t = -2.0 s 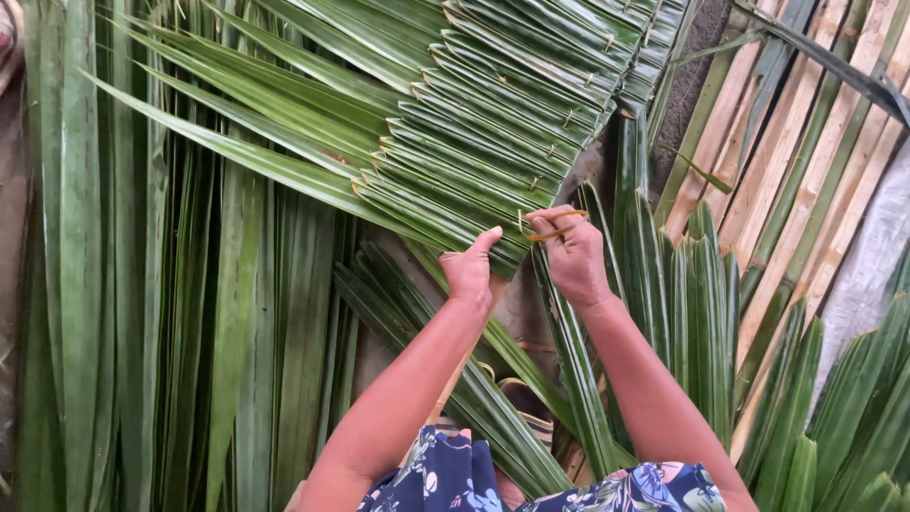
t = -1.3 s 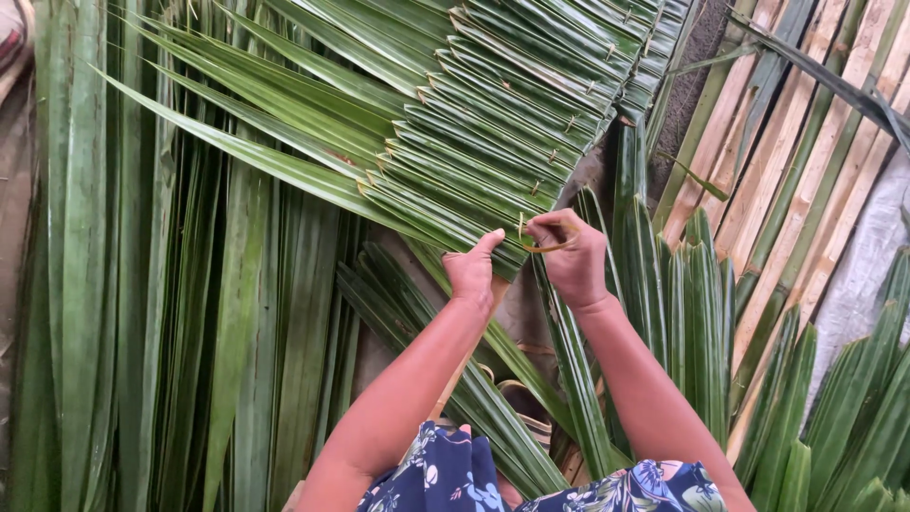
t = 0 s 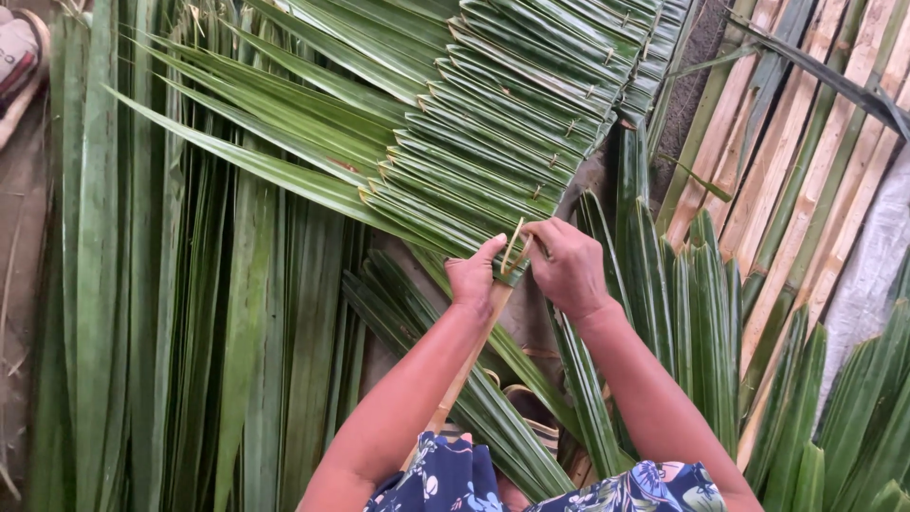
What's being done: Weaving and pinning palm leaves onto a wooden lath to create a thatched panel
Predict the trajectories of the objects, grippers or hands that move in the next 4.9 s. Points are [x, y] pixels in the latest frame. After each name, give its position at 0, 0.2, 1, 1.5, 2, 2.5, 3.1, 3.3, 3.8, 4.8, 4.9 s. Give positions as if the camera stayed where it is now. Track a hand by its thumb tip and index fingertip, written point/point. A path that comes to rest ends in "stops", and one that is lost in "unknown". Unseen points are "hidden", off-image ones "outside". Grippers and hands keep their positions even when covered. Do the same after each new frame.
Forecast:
thatched palm panel on wooden lath: [495, 135] [498, 140] [491, 136] [494, 134] [494, 133] [492, 133] [495, 136] [499, 136] [499, 131] [500, 117] [501, 110]
thin yellow-brown stitching strip: [518, 253] [516, 245] [501, 237] [504, 234] [507, 232] [509, 240] [512, 240] [514, 241] [485, 334] [572, 242] [572, 242]
left hand: [507, 245]/[488, 241] [505, 247]/[489, 248] [509, 230]/[486, 229] [505, 229]/[485, 230] [513, 230]/[491, 229] [505, 235]/[483, 235] [507, 244]/[493, 258] [506, 237]/[496, 259] [494, 235]/[462, 271] [486, 249]/[514, 275] [496, 265]/[496, 250]
right hand: [523, 237]/[522, 234] [525, 240]/[523, 238] [505, 251]/[505, 256] [512, 248]/[517, 256] [507, 251]/[522, 262] [518, 269]/[524, 270] [484, 280]/[481, 284] [482, 269]/[473, 272] [424, 392]/[434, 402] [592, 385]/[586, 372] [625, 393]/[621, 381]

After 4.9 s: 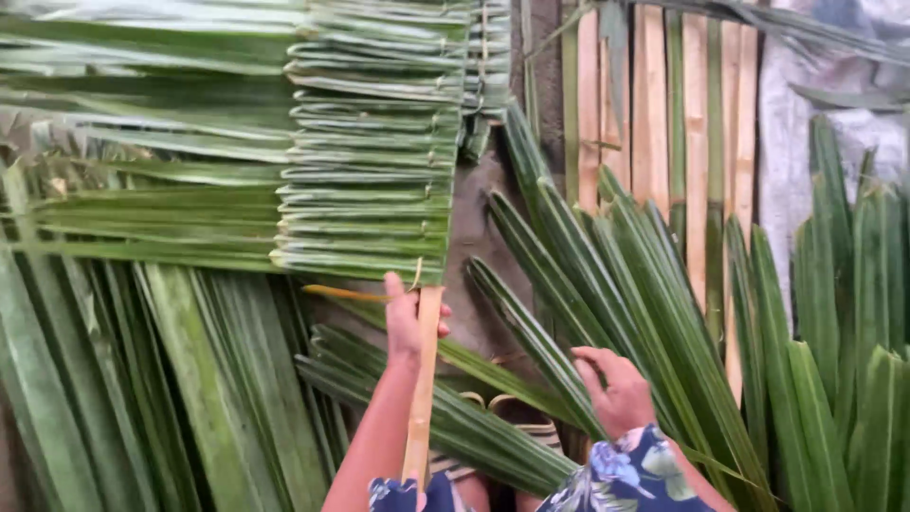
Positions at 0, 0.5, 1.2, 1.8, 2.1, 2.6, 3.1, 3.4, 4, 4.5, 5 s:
pair of long green palm leaves: hidden [621, 283] [621, 283] [621, 283] [622, 300] [593, 321] [566, 344] [567, 337] [557, 331] [557, 329] [573, 330]
left hand: [422, 293]/[423, 277] [465, 358]/[477, 369] [541, 358]/[528, 377] [541, 362]/[526, 379] [542, 359]/[526, 376] [588, 332]/[561, 307] [544, 320]/[539, 305] [539, 314]/[536, 275] [538, 305]/[529, 280] [528, 305]/[539, 283] [531, 300]/[513, 305]
right hand: [580, 365]/[575, 355] [645, 332]/[650, 310] [629, 326]/[656, 305] [612, 316]/[643, 289] [622, 323]/[642, 310] [573, 355]/[608, 331] [645, 327]/[651, 308] [598, 331]/[592, 321] [561, 355]/[577, 355] [571, 360]/[590, 360] [599, 343]/[617, 352]

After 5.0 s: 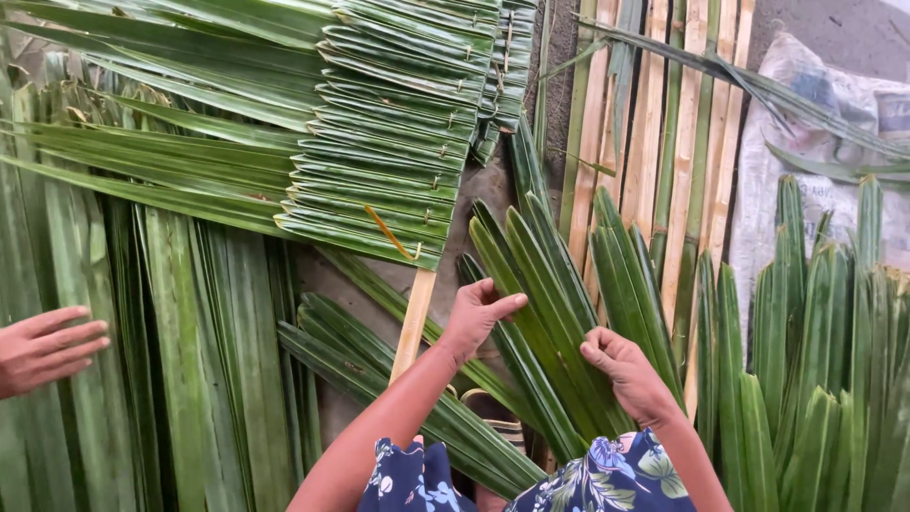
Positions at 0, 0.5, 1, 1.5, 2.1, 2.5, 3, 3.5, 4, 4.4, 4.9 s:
pair of long green palm leaves: [562, 330] [555, 332] [552, 330] [551, 329] [552, 324] [551, 315] [509, 325] [434, 296] [435, 289] [427, 285] [425, 286]
left hand: [524, 298]/[507, 301] [540, 310]/[525, 324] [546, 311]/[499, 322] [547, 311]/[502, 325] [546, 307]/[535, 307] [543, 295]/[534, 291] [499, 322]/[497, 328] [366, 279]/[354, 302] [368, 267]/[359, 281] [397, 267]/[386, 274] [426, 263]/[415, 275]
right hand: [582, 347]/[598, 357] [565, 351]/[562, 354] [561, 349]/[573, 354] [559, 351]/[573, 357] [556, 347]/[565, 354] [554, 344]/[565, 349] [594, 398]/[581, 383] [453, 308]/[453, 304] [449, 296]/[450, 290] [442, 291]/[444, 284] [442, 291]/[444, 284]

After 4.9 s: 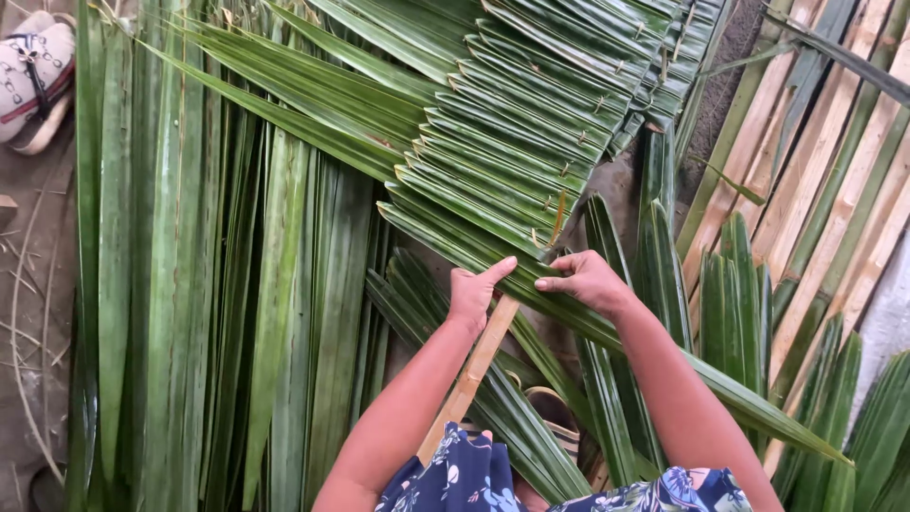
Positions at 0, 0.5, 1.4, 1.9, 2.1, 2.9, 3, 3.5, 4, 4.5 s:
pair of long green palm leaves: [519, 279] [521, 281] [481, 259] [473, 255] [457, 248] [440, 240] stops
left hand: [526, 255]/[508, 264] [518, 263]/[502, 262] [512, 265]/[499, 271] [457, 233]/[432, 246] [374, 193]/[352, 191] [355, 181]/[328, 175] [426, 235]/[426, 251] [517, 257]/[500, 259] [512, 255]/[492, 254] [501, 270]/[483, 268]
right hand: [534, 289]/[536, 281] [547, 308]/[558, 278] [510, 268]/[516, 267] [512, 266]/[518, 260] [513, 265]/[519, 259] [512, 266]/[518, 259] [512, 266]/[517, 260] [528, 268]/[539, 273] [545, 267]/[546, 259] [529, 310]/[533, 313]

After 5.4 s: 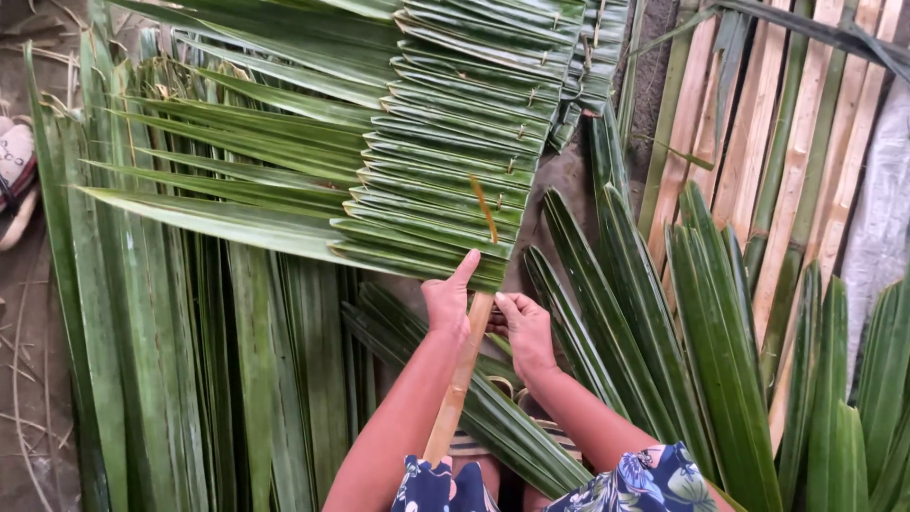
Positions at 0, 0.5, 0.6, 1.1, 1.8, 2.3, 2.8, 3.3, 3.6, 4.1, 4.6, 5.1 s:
thatched palm panel on wooden lath: [455, 117] [457, 115] [456, 117] [454, 113] [452, 113] [443, 117] [443, 108] [438, 104] [438, 120] [425, 132] stops
thin yellow-brown stitching strip: [488, 213] [488, 213] [488, 213] [488, 213] [488, 213] [488, 213] [488, 213] [457, 217] [502, 231] [481, 264] [477, 271] [475, 274]
left hand: [487, 256]/[471, 263] [485, 259]/[467, 265] [488, 258]/[470, 263] [488, 250]/[472, 265] [475, 247]/[464, 258] [477, 238]/[463, 245] [470, 244]/[458, 261] [458, 258]/[445, 271] [459, 258]/[447, 267] [463, 252]/[452, 264] [474, 245]/[465, 254] [468, 250]/[460, 258]
right hand: [498, 296]/[492, 302] [499, 294]/[492, 302] [499, 294]/[491, 302] [504, 244]/[505, 255] [469, 255]/[476, 245] [481, 248]/[487, 250] [479, 235]/[492, 241] [451, 153]/[450, 155] [504, 184]/[514, 194] [463, 241]/[473, 242] stops

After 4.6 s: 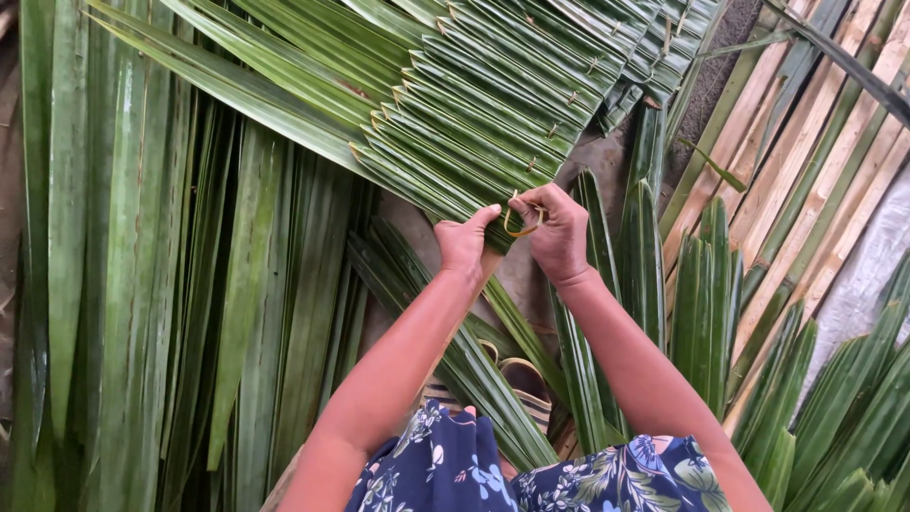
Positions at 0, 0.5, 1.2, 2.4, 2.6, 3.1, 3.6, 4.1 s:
thatched palm panel on wooden lath: [489, 74] [491, 73] [500, 68] [512, 53] stops
thin yellow-brown stitching strip: [523, 232] [520, 234] [498, 229] [503, 200] [501, 201] [501, 203] [502, 204] [510, 206]
left hand: [506, 208]/[492, 215] [496, 211]/[484, 217] [500, 209]/[488, 221] [516, 193]/[494, 200] [510, 198]/[489, 199] [516, 195]/[494, 197] [519, 197]/[497, 195] [507, 205]/[494, 214]
right hand: [510, 198]/[517, 202] [509, 198]/[518, 207] [509, 209]/[516, 211] [504, 203]/[510, 215] [502, 201]/[500, 214] [500, 199]/[503, 214] [498, 215]/[499, 224] [497, 226]/[503, 219]

